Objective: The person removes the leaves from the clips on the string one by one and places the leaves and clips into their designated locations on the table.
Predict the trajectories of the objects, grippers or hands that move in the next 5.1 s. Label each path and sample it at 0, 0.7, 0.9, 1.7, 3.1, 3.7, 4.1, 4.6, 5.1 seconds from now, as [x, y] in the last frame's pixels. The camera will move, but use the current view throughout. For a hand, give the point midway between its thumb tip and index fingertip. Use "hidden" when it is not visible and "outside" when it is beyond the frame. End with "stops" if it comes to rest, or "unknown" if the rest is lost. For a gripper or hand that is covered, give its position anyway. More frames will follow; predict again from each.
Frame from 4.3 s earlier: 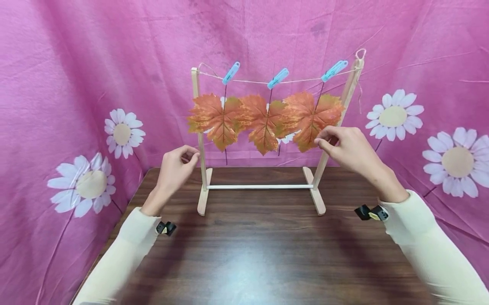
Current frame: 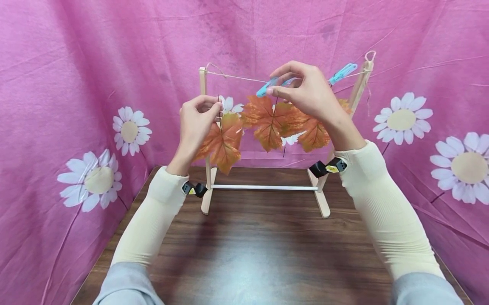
orange maple leaf: [222, 141] [231, 158] [236, 164] [242, 186] [250, 209] [253, 214] stops
light blue clothespin: [267, 87] [289, 119] [294, 126] [308, 151] [335, 176] [342, 185] [345, 191] stops
left hand: [224, 100] [229, 121] [232, 128] [232, 154] [232, 190] [233, 196] [232, 199] stops
right hand: [274, 83] [296, 114] [301, 122] [315, 150] [342, 178] [351, 187] [354, 195] stops

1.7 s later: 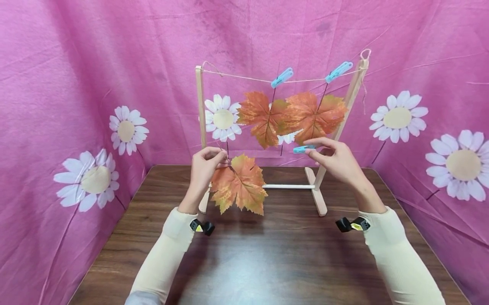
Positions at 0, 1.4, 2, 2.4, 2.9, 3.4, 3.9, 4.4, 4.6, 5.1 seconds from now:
orange maple leaf: [239, 184] [247, 207] [250, 212] stops
light blue clothespin: [304, 149] [331, 174] [339, 182] [341, 189] stops
left hand: [229, 152] [230, 189] [230, 195] [230, 197] [231, 198] [231, 200] [233, 191] [238, 177] [242, 170] [254, 151]
right hand: [311, 148] [338, 176] [348, 185] [351, 193] [351, 194] [353, 192] [348, 183] [335, 168] [329, 162] [316, 140]

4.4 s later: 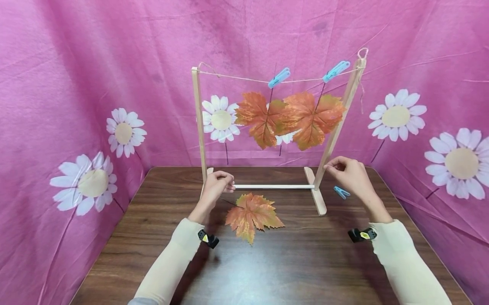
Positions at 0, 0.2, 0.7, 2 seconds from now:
left hand: [237, 178] [241, 171] [252, 152] [271, 90]
right hand: [334, 168] [328, 162] [314, 141] [290, 66]

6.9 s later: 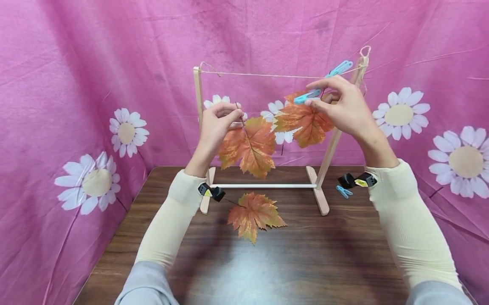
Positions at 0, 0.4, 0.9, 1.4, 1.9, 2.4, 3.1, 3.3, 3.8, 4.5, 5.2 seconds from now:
orange maple leaf: [249, 146] [248, 153] [247, 160] [247, 168] [246, 174] [248, 183] [254, 198] [255, 199] [258, 203] [259, 210] [257, 216]
light blue clothespin: [307, 96] [310, 108] [314, 121] [323, 138] [329, 147] [334, 153] [338, 164] [338, 167] [338, 175] [337, 187] [336, 195]
left hand: [246, 109] [245, 116] [244, 126] [242, 137] [241, 143] [243, 153] [248, 169] [247, 172] [247, 178] [248, 189] [246, 197]
right hand: [313, 94] [317, 107] [322, 120] [332, 137] [339, 147] [346, 154] [348, 167] [348, 170] [347, 178] [346, 190] [346, 199]

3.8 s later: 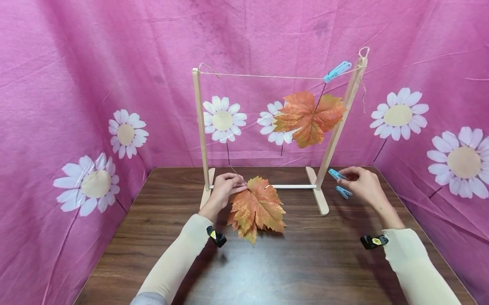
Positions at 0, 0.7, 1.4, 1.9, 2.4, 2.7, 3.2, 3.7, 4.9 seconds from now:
orange maple leaf: [258, 203] [259, 211] [256, 217] [254, 221] stops
light blue clothespin: [337, 175] [336, 188] [335, 196] stops
left hand: [247, 179] [248, 190] [245, 198] [245, 198] [244, 199] [242, 195] [236, 184] [235, 171] [249, 145]
right hand: [346, 178] [345, 191] [345, 200] [344, 202] [344, 202] [344, 201] [346, 191] [345, 178] [340, 143]

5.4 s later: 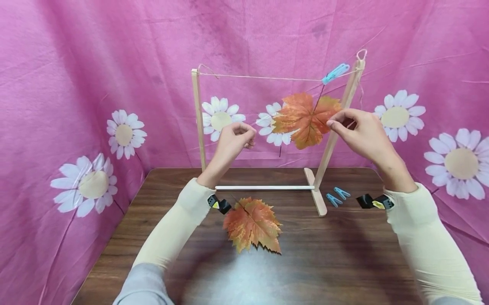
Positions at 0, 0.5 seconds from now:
left hand: [260, 132] [272, 118]
right hand: [337, 122] [333, 103]

